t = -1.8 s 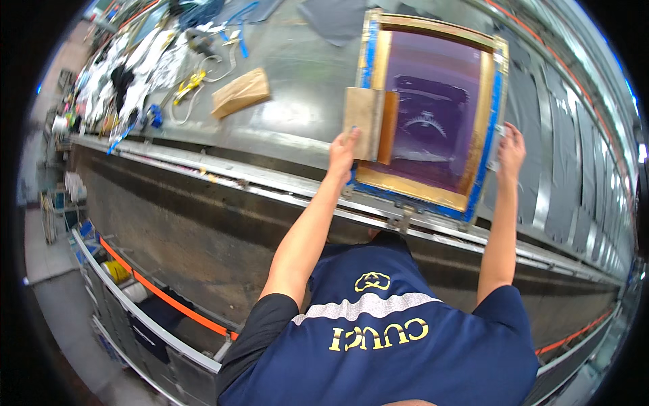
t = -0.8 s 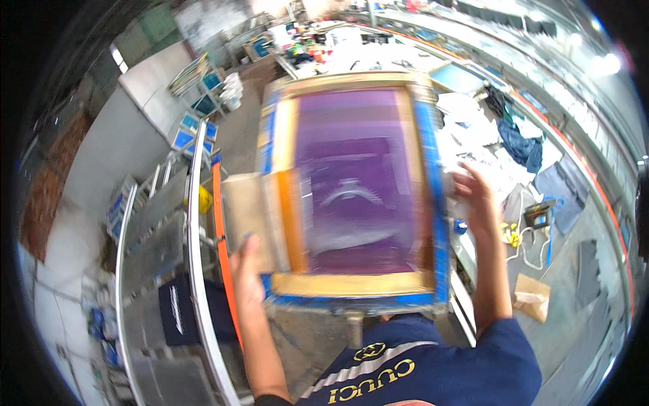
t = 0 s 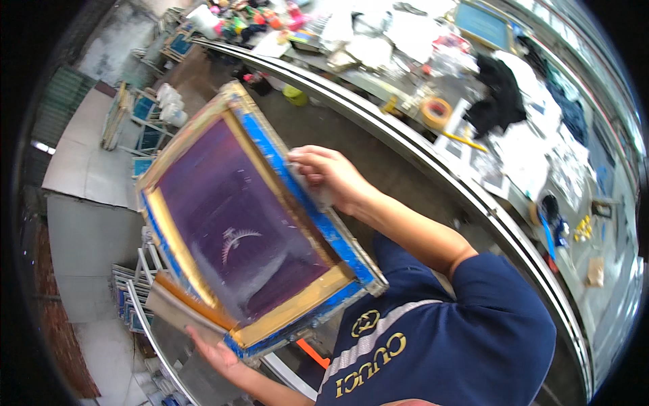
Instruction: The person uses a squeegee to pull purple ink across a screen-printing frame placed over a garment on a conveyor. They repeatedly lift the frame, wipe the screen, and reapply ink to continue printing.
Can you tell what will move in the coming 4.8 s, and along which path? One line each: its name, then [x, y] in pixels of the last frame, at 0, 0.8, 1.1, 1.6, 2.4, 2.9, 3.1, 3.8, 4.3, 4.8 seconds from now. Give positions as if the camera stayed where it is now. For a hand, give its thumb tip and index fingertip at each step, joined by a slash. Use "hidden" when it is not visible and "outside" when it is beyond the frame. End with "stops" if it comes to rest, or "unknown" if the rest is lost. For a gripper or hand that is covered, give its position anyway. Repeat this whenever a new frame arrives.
purple screen-printing frame with blue tape: [243, 225] [166, 123] [162, 101] [160, 84] [151, 77] [153, 68] [152, 70] [154, 57] [155, 54] [162, 43]
wooden squeegee with orange blade: [188, 308] [145, 176] [143, 152] [142, 119] [136, 104] [140, 90] [139, 92] [142, 75] [144, 69] [149, 56]
right hand: [297, 157]/[292, 161] [186, 95]/[186, 98] [180, 69]/[178, 71] [176, 62]/[174, 64] [164, 58]/[163, 61] [163, 53]/[162, 55] [161, 55]/[160, 57] [161, 45]/[161, 47] [160, 44]/[160, 46] [170, 34]/[169, 35]

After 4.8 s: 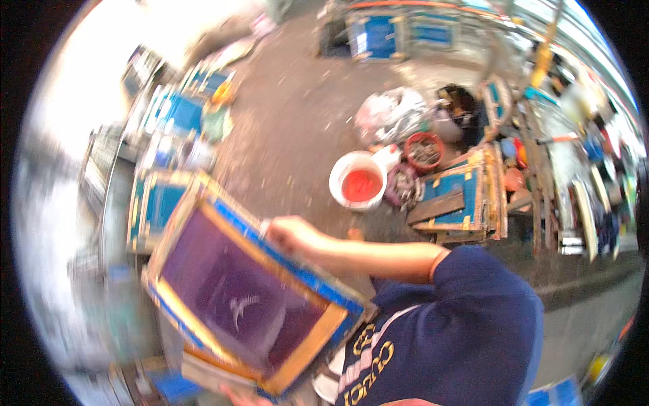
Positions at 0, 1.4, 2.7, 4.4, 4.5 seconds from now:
purple screen-printing frame with blue tape: [243, 289] outside [442, 22] [487, 46] [480, 42]
wooden squeegee with orange blade: [221, 373] [264, 11] [448, 17] [477, 40] [473, 38]
clear plastic bottle with yellow label and black cap: hidden hidden [481, 9] outside outside
left hand: [238, 380]/[215, 370] [252, 10]/[256, 15] [447, 10]/[447, 18] [473, 33]/[472, 42] [474, 32]/[474, 41]
right hand: [278, 219]/[277, 229] outside [434, 46]/[430, 46] [524, 7]/[532, 14] [515, 0]/[524, 7]

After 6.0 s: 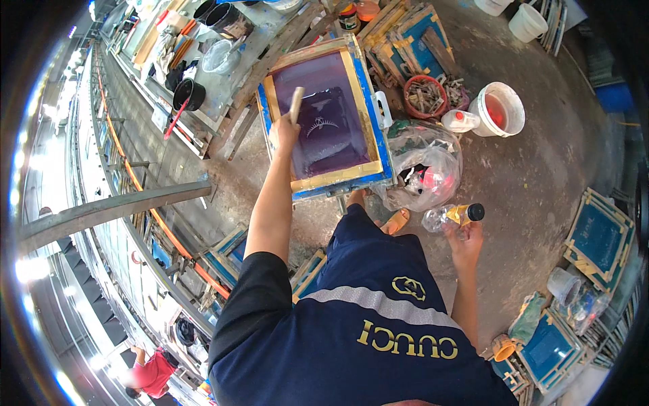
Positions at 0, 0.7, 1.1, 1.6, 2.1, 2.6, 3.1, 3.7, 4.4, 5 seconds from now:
wooden squeegee with orange blade: [295, 106] [321, 139] [291, 153] [306, 156] [347, 142] [306, 159] [335, 126] [289, 150] [289, 152] [356, 134]
clear plastic bottle with yellow label and black cap: [453, 215] [455, 216] [455, 214] [456, 220] [459, 217] [450, 195] [391, 165] [361, 164] [362, 164] [438, 181]
left hand: [297, 126]/[292, 115] [307, 153]/[317, 138] [296, 171]/[290, 165] [306, 176]/[300, 162] [331, 157]/[338, 143] [293, 178]/[294, 167] [336, 144]/[330, 134] [300, 164]/[293, 162] [299, 167]/[292, 163] [360, 149]/[353, 144]
right hand: [444, 226]/[459, 212] [446, 226]/[461, 212] [447, 227]/[460, 212] [449, 232]/[460, 220] [450, 229]/[463, 215] [443, 210]/[454, 189] [397, 179]/[397, 156] [370, 173]/[365, 156] [370, 176]/[370, 156] [434, 196]/[446, 177]

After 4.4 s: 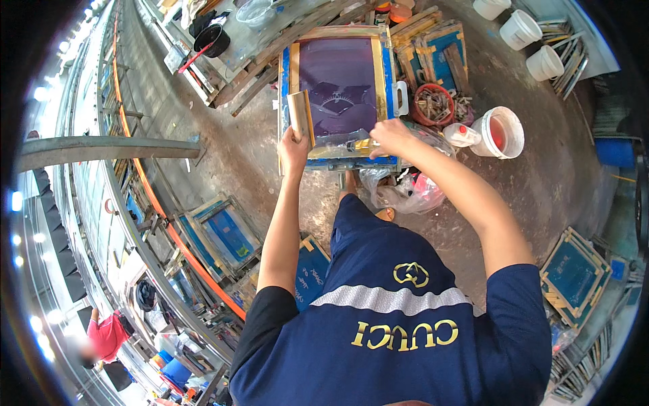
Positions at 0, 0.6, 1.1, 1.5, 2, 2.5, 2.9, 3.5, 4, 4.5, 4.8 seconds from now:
wooden squeegee with orange blade: [300, 118] [369, 117] [312, 119] [335, 115] [300, 123] [295, 119] [330, 118] [324, 120] [345, 107] [304, 114] [335, 153]
clear plastic bottle with yellow label and black cap: [369, 145] [443, 175] [437, 173] [400, 147] [374, 144] [370, 145] [402, 149] [460, 212] [459, 210] [461, 221] [462, 211]
left hand: [306, 134]/[299, 130] [369, 132]/[363, 126] [321, 135]/[314, 131] [334, 130]/[328, 128] [305, 134]/[297, 135] [299, 132]/[291, 129] [331, 130]/[324, 126] [325, 131]/[318, 129] [345, 122]/[339, 117] [305, 131]/[299, 126] [324, 166]/[332, 155]
right hand: [375, 158]/[379, 140] [437, 187]/[450, 172] [437, 189]/[446, 170] [403, 162]/[405, 141] [382, 156]/[380, 136] [376, 159]/[378, 140] [403, 162]/[411, 143] [452, 217]/[466, 209] [451, 220]/[465, 210] [455, 225]/[468, 217] [456, 217]/[469, 208]

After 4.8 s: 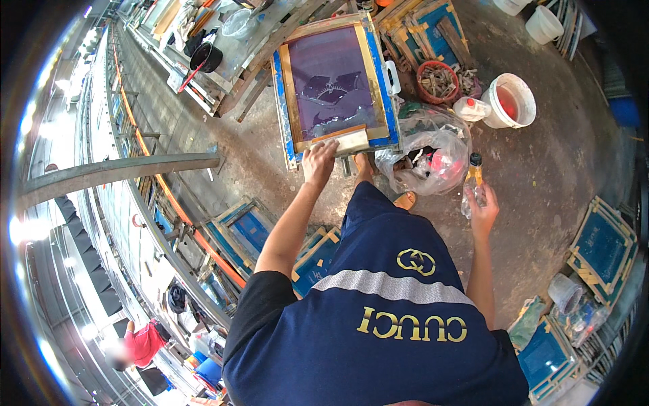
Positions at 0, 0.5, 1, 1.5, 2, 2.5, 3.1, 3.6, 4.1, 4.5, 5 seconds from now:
wooden squeegee with orange blade: [340, 141] [336, 144] [325, 143] [315, 133] [347, 95] [325, 109] [296, 119] [298, 114] [350, 97] [339, 111] [338, 102]
clear plastic bottle with yellow label and black cap: [473, 184] [477, 191] [476, 192] [478, 191] [483, 188] [462, 159] [385, 125] [377, 129] [423, 122] [471, 162] [476, 171]
left hand: [330, 155]/[337, 143] [322, 159]/[325, 147] [330, 144]/[326, 144] [318, 139]/[308, 137] [352, 107]/[338, 99] [329, 114]/[316, 109] [298, 122]/[286, 125] [300, 118]/[287, 121] [356, 103]/[340, 101] [342, 115]/[326, 110] [341, 107]/[325, 103]
right hand: [467, 190]/[480, 181] [469, 195]/[483, 187] [470, 197]/[483, 189] [473, 194]/[484, 187] [478, 192]/[489, 184] [457, 173]/[467, 157] [396, 137]/[395, 119] [387, 141]/[386, 123] [423, 137]/[432, 117] [465, 171]/[479, 157] [469, 180]/[483, 167]

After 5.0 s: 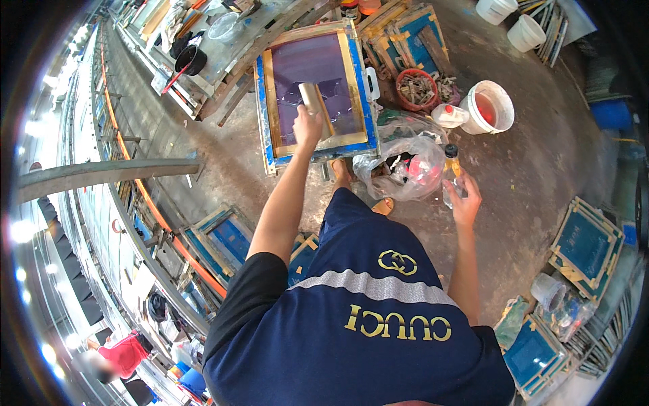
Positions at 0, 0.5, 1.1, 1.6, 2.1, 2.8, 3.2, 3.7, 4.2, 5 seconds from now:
purple screen-printing frame with blue tape: [313, 89] [313, 89] [313, 89] [313, 89] [313, 89] [313, 89] [313, 89] [313, 89] [326, 99] [286, 77]
wooden squeegee with orange blade: [315, 109] [309, 109] [323, 135] [309, 159] [280, 132] [299, 171] [271, 147] [272, 142] [296, 139] [203, 125]
clear plastic bottle with yellow label and black cap: [452, 174] [462, 188] [462, 190] [461, 187] [468, 183] [302, 46] [205, 53] [199, 56] stops
left hand: [318, 114]/[303, 110] [307, 122]/[301, 115] [306, 138]/[318, 131] [305, 174]/[311, 160] [288, 150]/[282, 144] [302, 178]/[297, 177] [263, 157]/[268, 155] [259, 147]/[270, 149] [281, 137]/[292, 142] [177, 135]/[202, 126]
right hand: [446, 182]/[459, 169] [454, 194]/[468, 183] [453, 195]/[467, 185] [454, 192]/[468, 181] [461, 188]/[476, 177] [303, 67]/[309, 38] [203, 65]/[213, 48] [248, 57]/[252, 42] [396, 83]/[395, 85] [511, 45]/[489, 26]

